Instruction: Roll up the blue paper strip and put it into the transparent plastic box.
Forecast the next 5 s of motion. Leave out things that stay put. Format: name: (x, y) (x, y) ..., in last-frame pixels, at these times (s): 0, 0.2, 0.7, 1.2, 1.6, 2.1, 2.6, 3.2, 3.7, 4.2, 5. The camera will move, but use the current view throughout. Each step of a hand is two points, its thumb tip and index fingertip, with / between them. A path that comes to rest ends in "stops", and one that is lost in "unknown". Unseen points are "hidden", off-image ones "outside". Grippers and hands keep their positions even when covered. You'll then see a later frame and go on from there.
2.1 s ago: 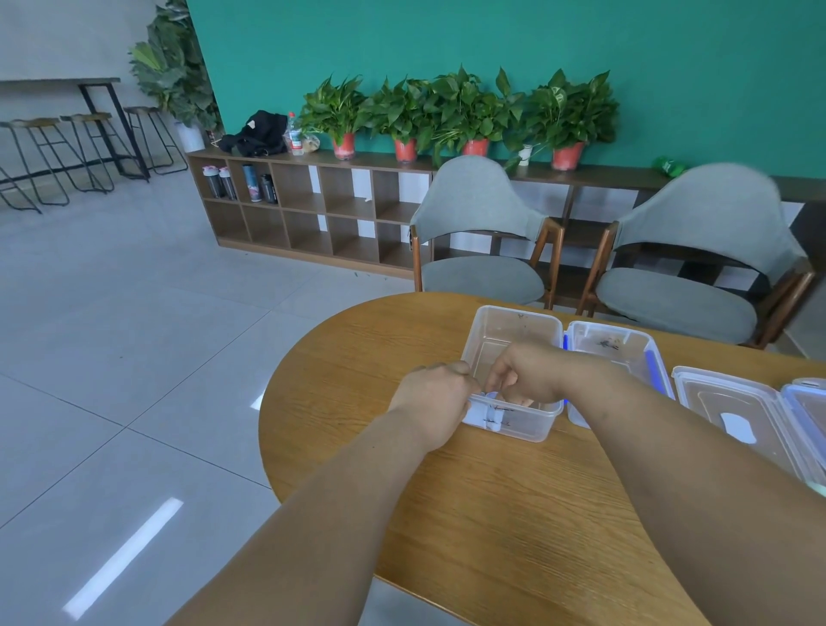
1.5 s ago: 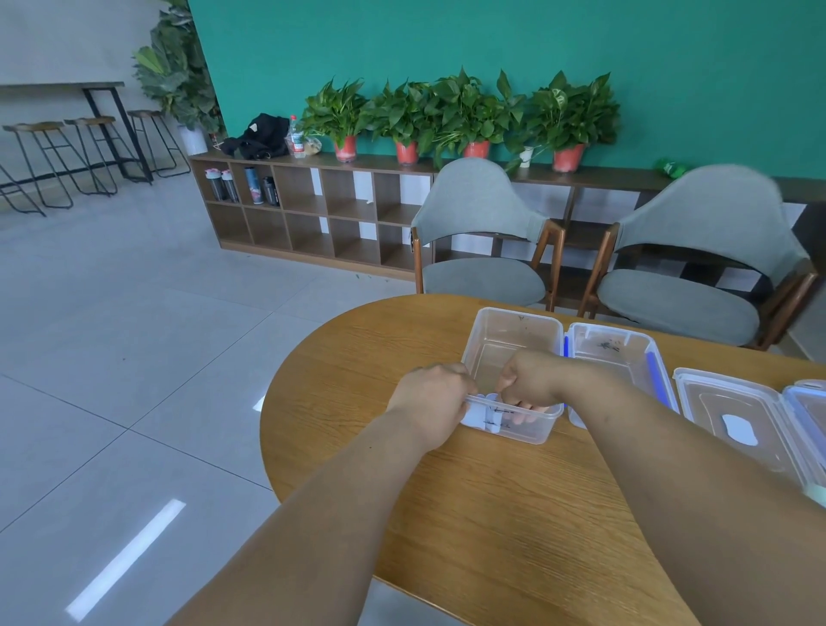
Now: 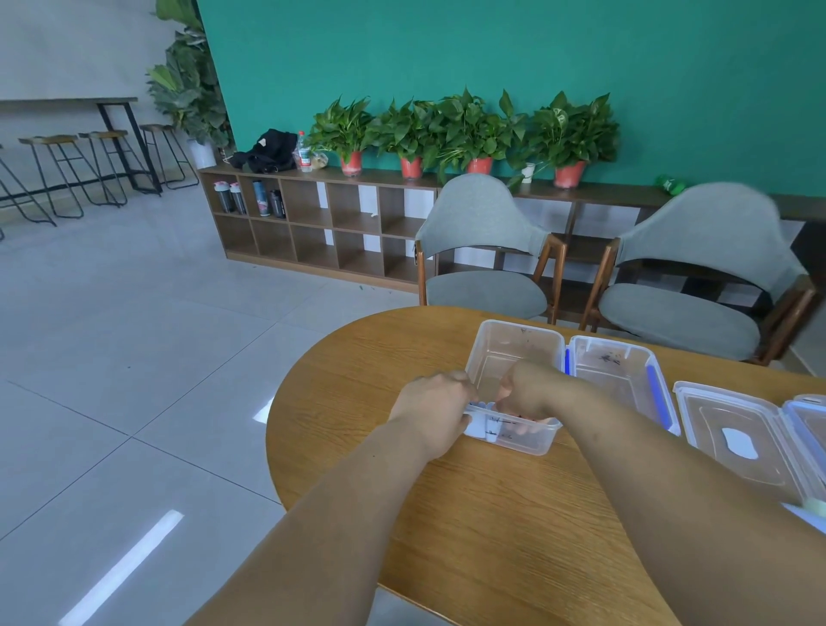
blue strip printed 20 LB: hidden hidden hidden hidden hidden hidden hidden hidden outside outside (824, 554)
left hand: (466, 406)/(477, 387) (466, 405)/(479, 388) (464, 407)/(477, 391) (464, 409)/(477, 391) (459, 406)/(473, 392) (460, 407)/(474, 392) (460, 407)/(476, 386) (523, 415)/(538, 388) (709, 510)/(722, 472) (819, 590)/(825, 556) (812, 550)/(819, 507)
right hand: (502, 409)/(505, 408) (501, 405)/(509, 405) (504, 405)/(510, 410) (509, 407)/(511, 409) (508, 407)/(508, 405) (505, 403)/(507, 408) (509, 400)/(506, 403) (581, 392)/(580, 399) (799, 502)/(777, 501) outside outside

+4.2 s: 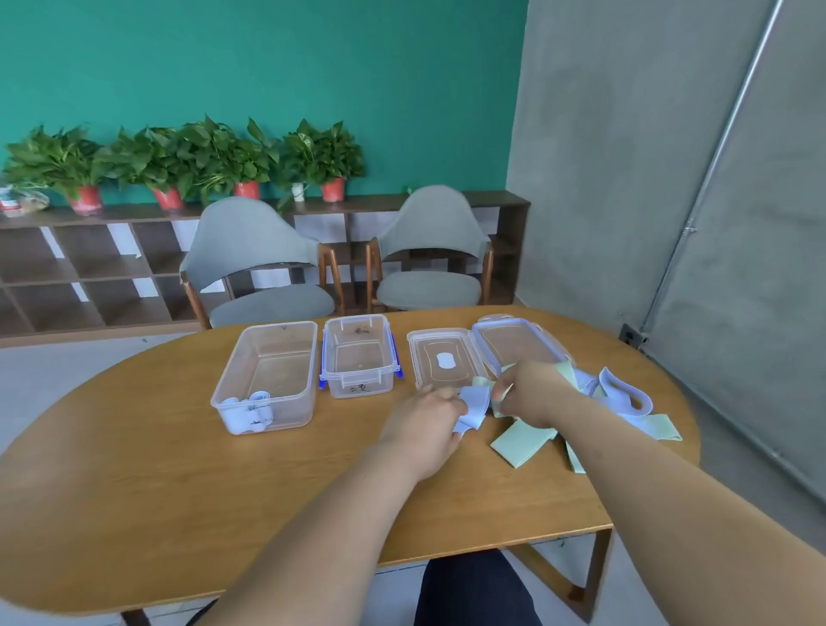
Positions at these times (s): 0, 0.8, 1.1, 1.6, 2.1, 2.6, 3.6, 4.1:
blue strip printed 20 LB: (474, 405) (463, 405) (452, 389) (374, 413) (218, 445) (81, 372) (129, 445) (98, 467)
left hand: (459, 426)/(463, 406) (457, 406)/(459, 379) (439, 378)/(441, 343) (355, 371)/(361, 355) (189, 400)/(192, 384) (42, 352)/(38, 328) (132, 496)/(122, 464) (75, 475)/(74, 449)
right hand: (502, 408)/(496, 405) (482, 392)/(476, 394) (470, 361)/(465, 365) (390, 371)/(393, 369) (221, 383)/(216, 382) (109, 335)/(80, 326) (175, 483)/(160, 458) (144, 438)/(111, 426)

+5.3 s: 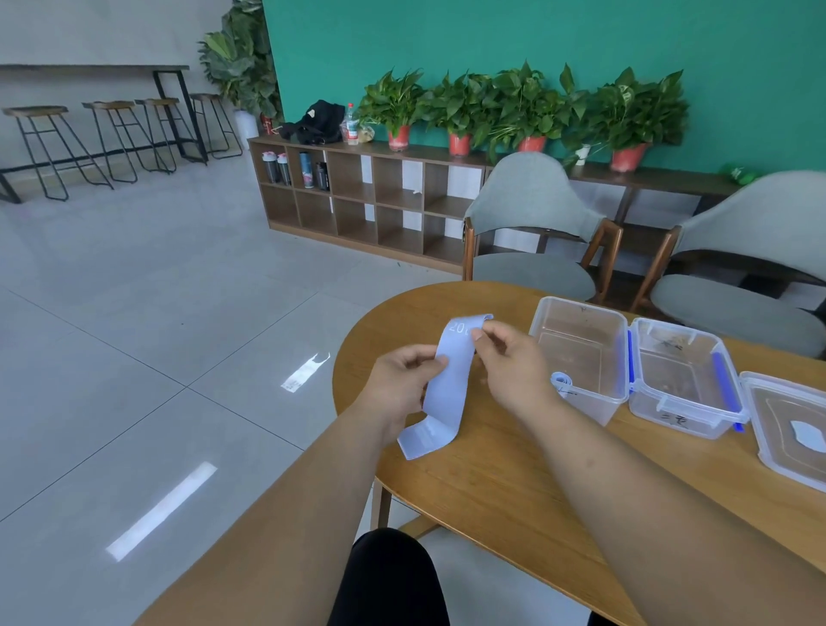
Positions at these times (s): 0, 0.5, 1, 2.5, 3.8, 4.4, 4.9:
blue strip printed 20 LB: (448, 387) (440, 402) (459, 410) (477, 407) stops
left hand: (445, 359)/(450, 355) (424, 371)/(410, 354) (437, 390)/(437, 372) (462, 455)/(465, 429) (468, 475)/(474, 469) stops
right hand: (476, 331)/(470, 342) (462, 362)/(466, 346) (476, 389)/(470, 365) (498, 466)/(492, 447) (498, 479)/(495, 470) stops

